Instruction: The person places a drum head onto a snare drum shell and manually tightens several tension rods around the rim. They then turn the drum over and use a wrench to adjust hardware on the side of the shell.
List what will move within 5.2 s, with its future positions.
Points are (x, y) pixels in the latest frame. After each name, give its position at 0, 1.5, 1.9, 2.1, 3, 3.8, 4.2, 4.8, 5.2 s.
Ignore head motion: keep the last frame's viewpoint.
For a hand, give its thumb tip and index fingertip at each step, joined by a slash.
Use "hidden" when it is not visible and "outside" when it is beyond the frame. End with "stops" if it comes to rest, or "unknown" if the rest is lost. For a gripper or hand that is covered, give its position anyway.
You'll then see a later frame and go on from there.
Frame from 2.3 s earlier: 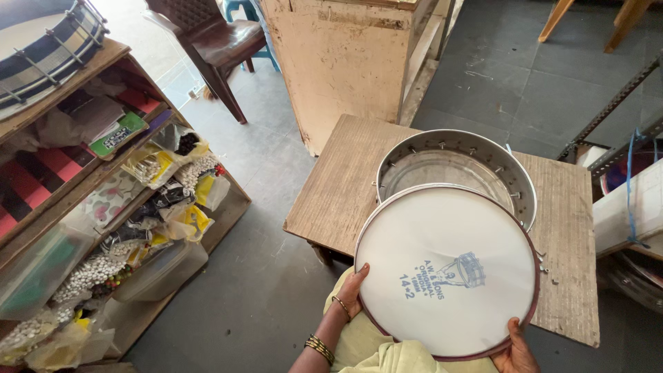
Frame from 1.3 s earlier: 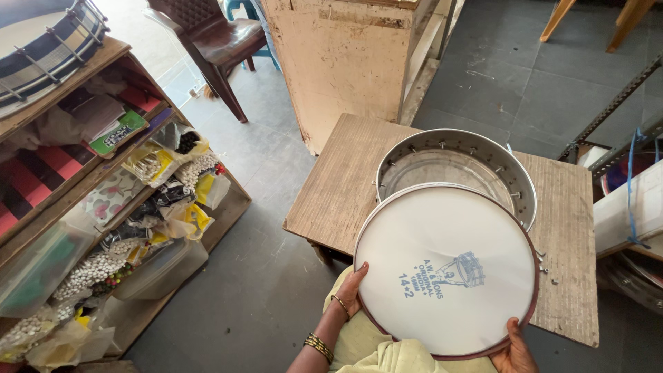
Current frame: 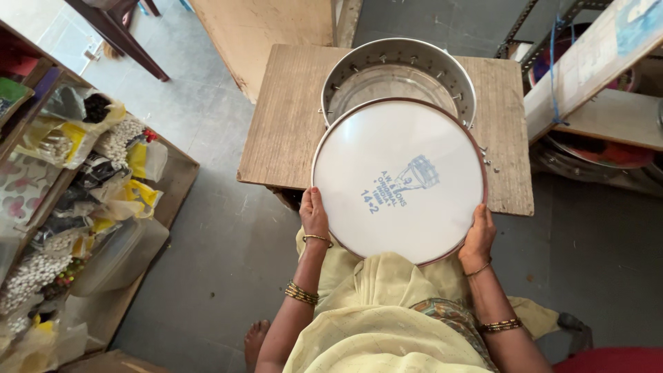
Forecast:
white drum head with maroon hoop: (399, 181) (400, 100) (405, 98) (399, 105) (378, 136) (374, 129) (375, 120) (376, 131) (375, 131)
metal snare drum shell: (398, 85) hidden hidden hidden (368, 212) (365, 203) (366, 206) stops
left hand: (314, 189)/(323, 189) (332, 121)/(321, 108) (339, 122)/(334, 124) (333, 128)/(336, 132) (305, 155)/(281, 144) (310, 134)/(298, 113) (308, 128)/(297, 110) (304, 145)/(299, 125) (301, 146)/(299, 125)
right hand: (482, 207)/(475, 199) (470, 113)/(475, 104) (473, 112)/(461, 115) (468, 119)/(455, 121) (455, 139)/(472, 130) (439, 131)/(462, 112) (439, 116)/(463, 94) (442, 134)/(464, 114) (440, 135)/(463, 115)

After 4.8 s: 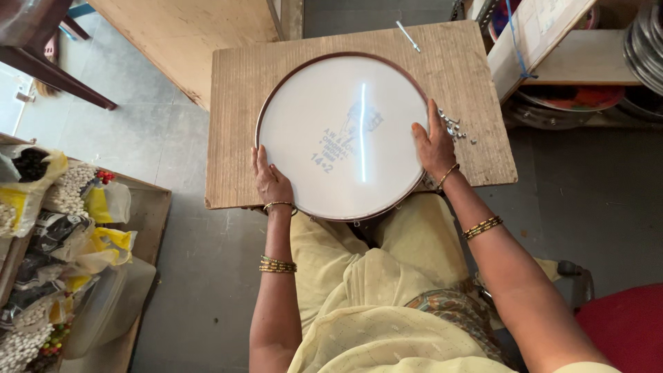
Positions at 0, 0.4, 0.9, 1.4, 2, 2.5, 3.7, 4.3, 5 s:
white drum head with maroon hoop: (344, 136) (343, 135) (342, 137) (338, 130) (342, 129) (341, 120) stops
metal snare drum shell: (352, 221) (351, 220) (351, 222) (347, 218) (350, 216) (346, 204) stops
left hand: (270, 166)/(259, 145) (268, 167)/(260, 145) (276, 155)/(253, 134) (264, 160)/(238, 152) (278, 176)/(265, 166) (268, 160)/(259, 155) (267, 156)/(250, 141) (262, 162)/(244, 142) (280, 172)/(262, 180)
right hand: (414, 125)/(433, 99) (413, 126)/(433, 99) (402, 122)/(423, 89) (421, 119)/(439, 99) (426, 136)/(427, 116) (423, 125)/(421, 111) (422, 117)/(431, 108) (422, 122)/(430, 108) (484, 151)/(483, 150)

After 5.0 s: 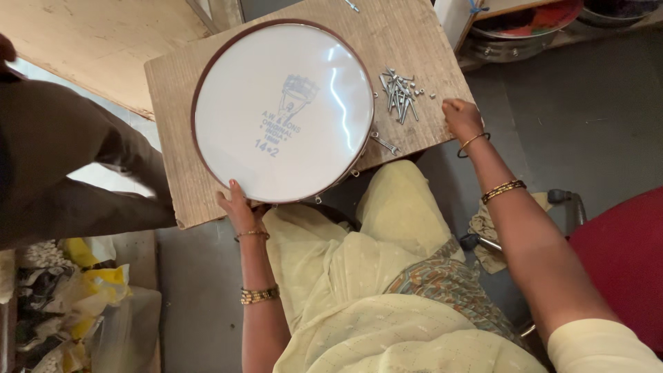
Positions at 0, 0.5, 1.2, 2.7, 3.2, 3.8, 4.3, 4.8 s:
metal snare drum shell: (317, 197) (322, 198) (320, 201) (311, 196) (310, 194) (307, 197) (305, 197) (358, 144)
left hand: (233, 184)/(222, 194) (242, 192)/(270, 187) (240, 197)/(268, 193) (267, 199)/(286, 194) (281, 204)/(299, 200) (281, 203)/(303, 198) (281, 203)/(304, 198) (306, 212)/(309, 215)
right hand: (443, 105)/(442, 104) (419, 114)/(423, 115) (414, 129)/(416, 131) (339, 191)/(346, 187) (339, 189)/(343, 187) (342, 188)/(342, 183) (338, 192)/(343, 189) (334, 193)/(338, 187)

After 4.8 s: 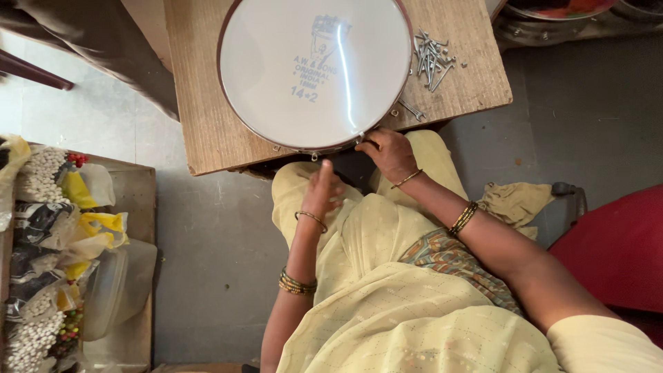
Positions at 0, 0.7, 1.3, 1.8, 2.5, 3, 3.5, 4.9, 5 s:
white drum head with maroon hoop: (315, 56) (322, 53) (323, 42) stops
hooked metal tension rod: (360, 138) (366, 137) (395, 100) (390, 103) (388, 102) (377, 112) stops
small metal nut: (463, 64) (463, 64) (463, 64) (445, 74) (420, 87) (376, 121) hidden hidden hidden
left hand: (325, 165)/(326, 171) (340, 156)/(332, 135) (367, 128)/(369, 112) (382, 118)/(378, 94) (392, 99)/(384, 93) stops
right hand: (357, 146)/(362, 141) (379, 131)/(378, 129) (414, 94)/(415, 93) (457, 88)/(453, 64) (421, 94)/(420, 87) (387, 119)/(384, 118) (385, 118)/(381, 119) (382, 117)/(378, 128) (382, 117)/(378, 126)

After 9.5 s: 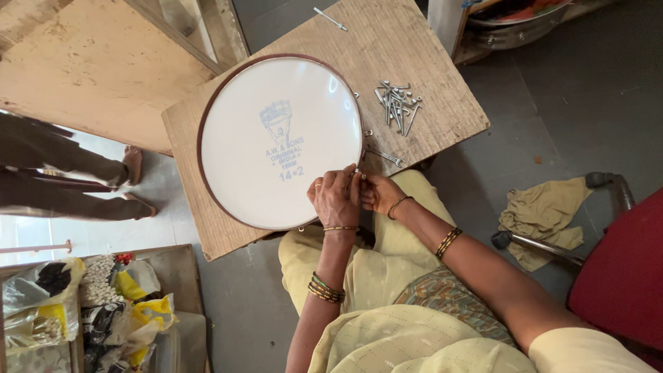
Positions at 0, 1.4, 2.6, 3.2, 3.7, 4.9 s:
metal snare drum shell: (365, 148) (365, 148) (325, 208) (330, 213) (316, 209) (317, 207)
hooked metal tension rod: (358, 174) (358, 174) (210, 91) stops
left hand: (358, 175)/(353, 166) (357, 176)/(352, 167) (232, 192)/(232, 191) (308, 222)/(280, 217) (353, 227)/(344, 213) (301, 213)/(306, 200)
right hand: (364, 170)/(367, 184) (365, 172)/(370, 187) (370, 186)/(368, 182) (394, 117)/(391, 114) (408, 123)/(407, 109) (334, 196)/(325, 185)

